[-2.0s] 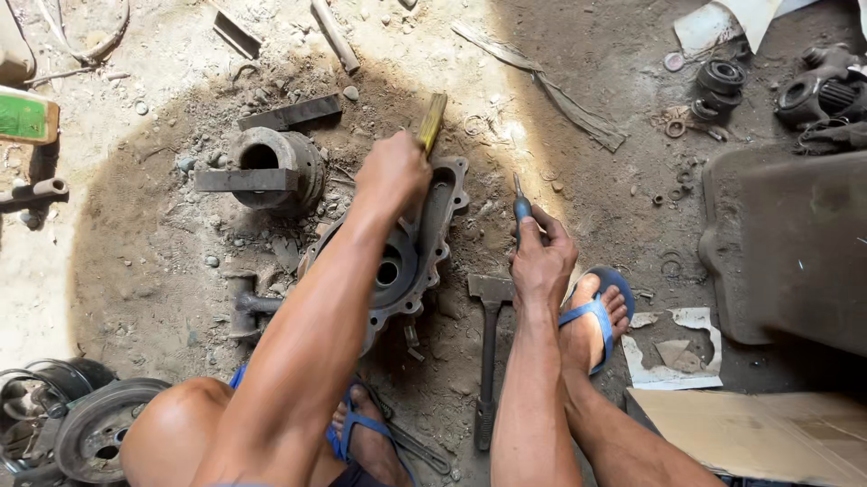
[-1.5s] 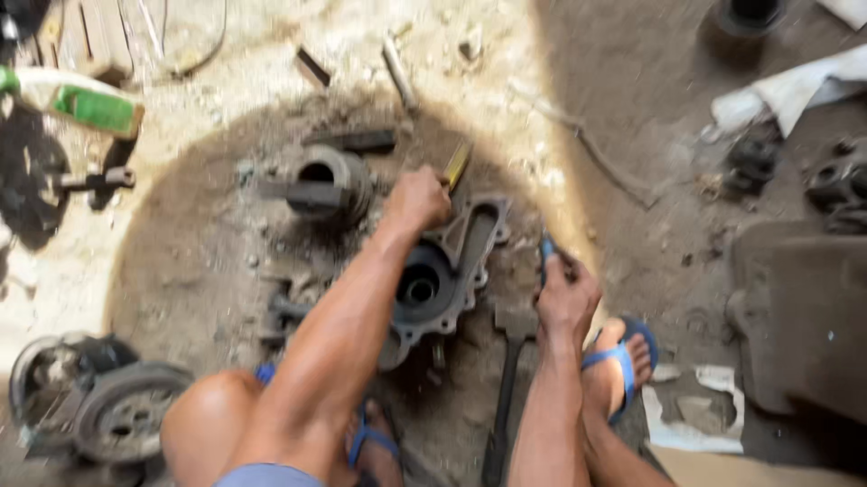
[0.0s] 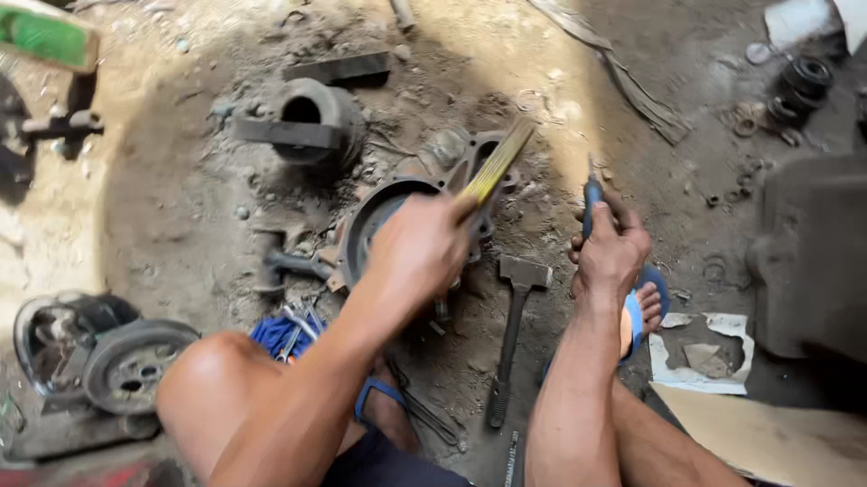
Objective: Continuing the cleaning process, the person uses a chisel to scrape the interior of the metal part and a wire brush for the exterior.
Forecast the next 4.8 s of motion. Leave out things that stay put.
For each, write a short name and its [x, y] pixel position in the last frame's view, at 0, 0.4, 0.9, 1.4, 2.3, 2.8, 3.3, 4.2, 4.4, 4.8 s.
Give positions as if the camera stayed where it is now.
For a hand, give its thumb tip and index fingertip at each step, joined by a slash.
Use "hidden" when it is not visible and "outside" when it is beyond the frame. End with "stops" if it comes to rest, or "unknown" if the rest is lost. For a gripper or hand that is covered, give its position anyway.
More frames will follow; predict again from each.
yellow-handled wire brush: [488, 176] [511, 114] [512, 154] [503, 145] [357, 194] [341, 191] [339, 191] [344, 193] stops
blue-handled chisel: [593, 196] [603, 201] [601, 198] [605, 195] [566, 210] [539, 249] [531, 243] [503, 238] [513, 244] [536, 231]
left hand: [469, 228]/[479, 220] [498, 154]/[512, 154] [495, 200]/[504, 198] [484, 186]/[497, 176] [350, 236]/[342, 236] stops
right hand: [603, 214]/[611, 207] [610, 209]/[615, 201] [610, 209]/[614, 201] [619, 208]/[619, 198] [568, 212]/[588, 202] [523, 238]/[537, 242] [517, 228]/[528, 231] [507, 229]/[516, 232] [523, 231]/[534, 235] [547, 229]/[561, 231]

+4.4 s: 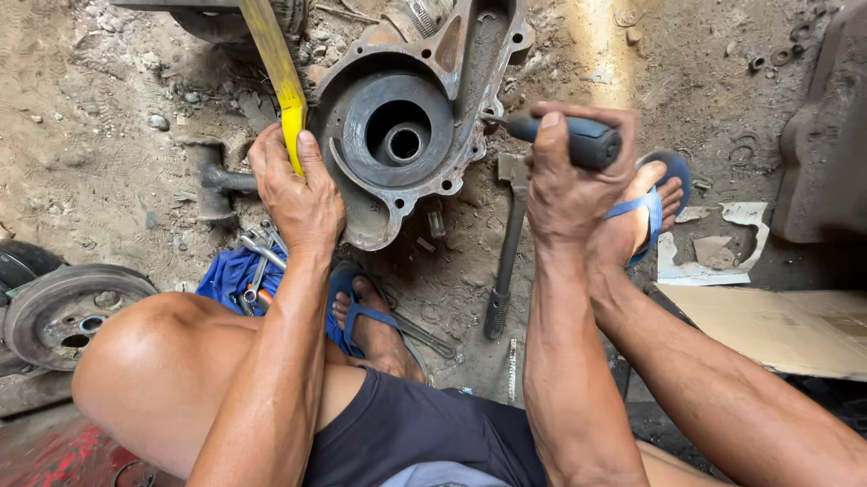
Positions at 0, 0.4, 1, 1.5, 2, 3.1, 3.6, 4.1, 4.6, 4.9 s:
blue-handled chisel: [542, 131] [576, 109] [542, 110] [540, 103] [538, 109] [532, 117] [546, 113] [545, 92] [566, 72] [563, 81]
right hand: [558, 111]/[572, 116] [596, 103]/[609, 106] [560, 93]/[571, 101] [546, 85]/[561, 92] [551, 90]/[563, 100] [555, 93]/[568, 101] [560, 91]/[575, 97] [562, 83]/[583, 84] [578, 65]/[601, 70] [549, 76]/[565, 74]

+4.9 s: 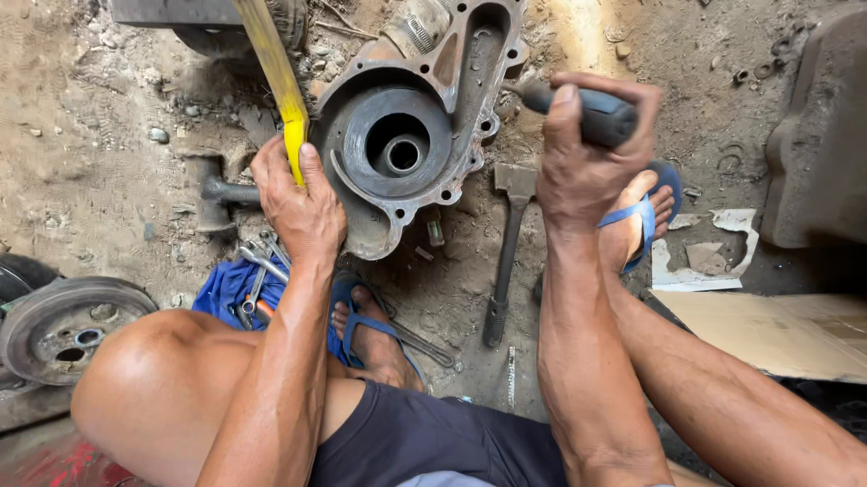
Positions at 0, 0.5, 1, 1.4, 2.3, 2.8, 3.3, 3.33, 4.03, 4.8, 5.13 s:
yellow-handled wire brush: [287, 95] [293, 99] [355, 114] [386, 118] [383, 121] [385, 125] [384, 126] [384, 127] [385, 129] [384, 133] [480, 111]
blue-handled chisel: [558, 103] [573, 154] [476, 240] hidden hidden hidden hidden hidden hidden hidden hidden
left hand: [305, 159]/[301, 154] [308, 162]/[300, 177] [390, 220]/[390, 243] [403, 221]/[399, 250] [379, 224]/[392, 244] [377, 226]/[387, 247] [375, 232]/[389, 251] [375, 233]/[389, 251] [379, 229]/[396, 242] [383, 224]/[392, 248] [471, 251]/[467, 251]
right hand: [545, 98]/[560, 97] [619, 143]/[620, 125] [515, 241]/[515, 214] [740, 167]/[741, 190] [659, 186]/[677, 172] [661, 184]/[671, 175] [667, 184]/[668, 180] [670, 182]/[670, 180] [665, 182]/[669, 178] [661, 190]/[676, 174] unknown

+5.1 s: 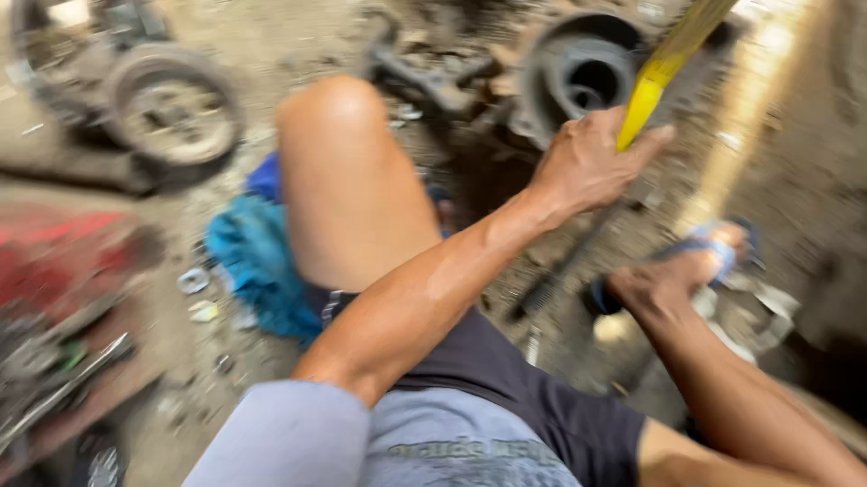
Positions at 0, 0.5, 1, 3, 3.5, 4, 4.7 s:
yellow-handled wire brush: [660, 74] [690, 182] [700, 176] stops
small round sanding disc: hidden hidden hidden hidden hidden outside [760, 70]
left hand: [669, 139]/[627, 161] [688, 262]/[679, 208] outside outside outside outside unknown

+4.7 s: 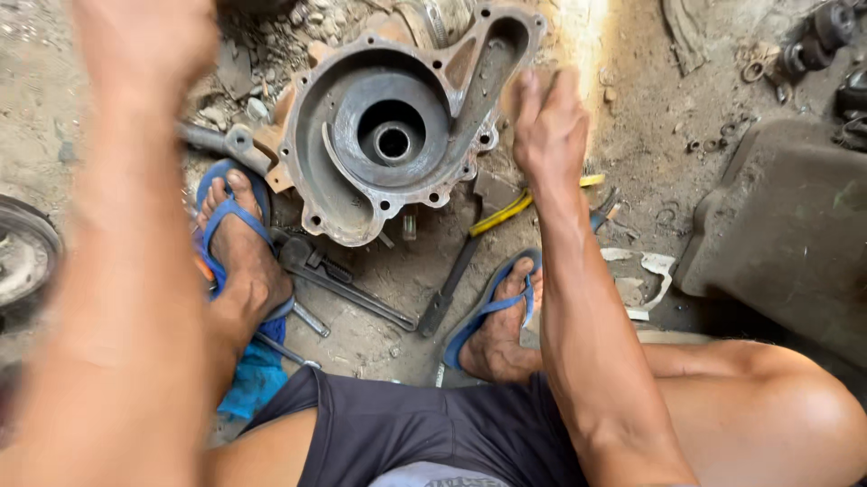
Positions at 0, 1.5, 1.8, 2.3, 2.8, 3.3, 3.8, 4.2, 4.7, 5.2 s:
small round sanding disc: [526, 95] [517, 85] [502, 96] [503, 108] [495, 112] [488, 134] [487, 138] [478, 156] [488, 156] [491, 143]
right hand: [533, 74]/[540, 94] [513, 81]/[527, 104] [501, 93]/[527, 120] [499, 106]/[520, 128] [493, 112]/[523, 120] [496, 126]/[509, 139] [496, 133]/[509, 151] [489, 151]/[500, 167] [492, 152]/[501, 163] [495, 135]/[504, 152]

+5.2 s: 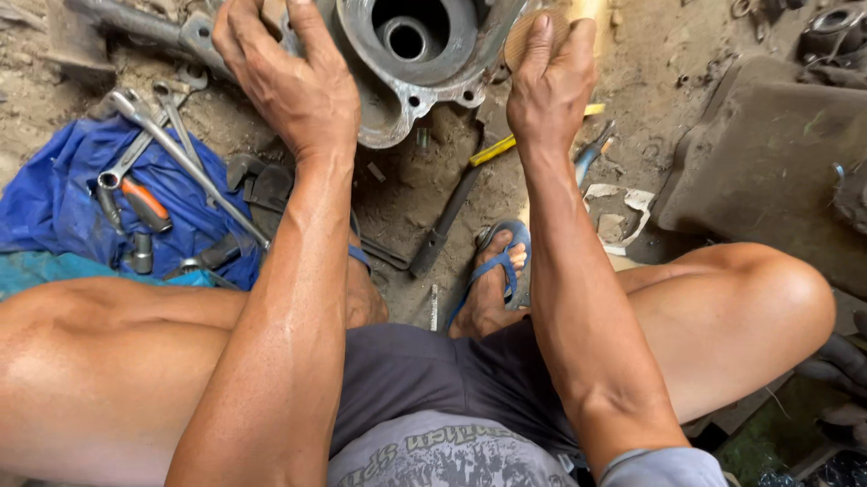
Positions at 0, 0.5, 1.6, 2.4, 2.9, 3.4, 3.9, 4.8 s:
small round sanding disc: [534, 43] [527, 46] [520, 43] [523, 43] [458, 109] [468, 103] [475, 107] [480, 92]
right hand: [542, 32]/[544, 58] [538, 32]/[541, 60] [536, 26]/[540, 52] [527, 30]/[541, 58] [485, 136]/[477, 107] [495, 144]/[482, 105] [505, 135]/[493, 102] [507, 126]/[500, 107]

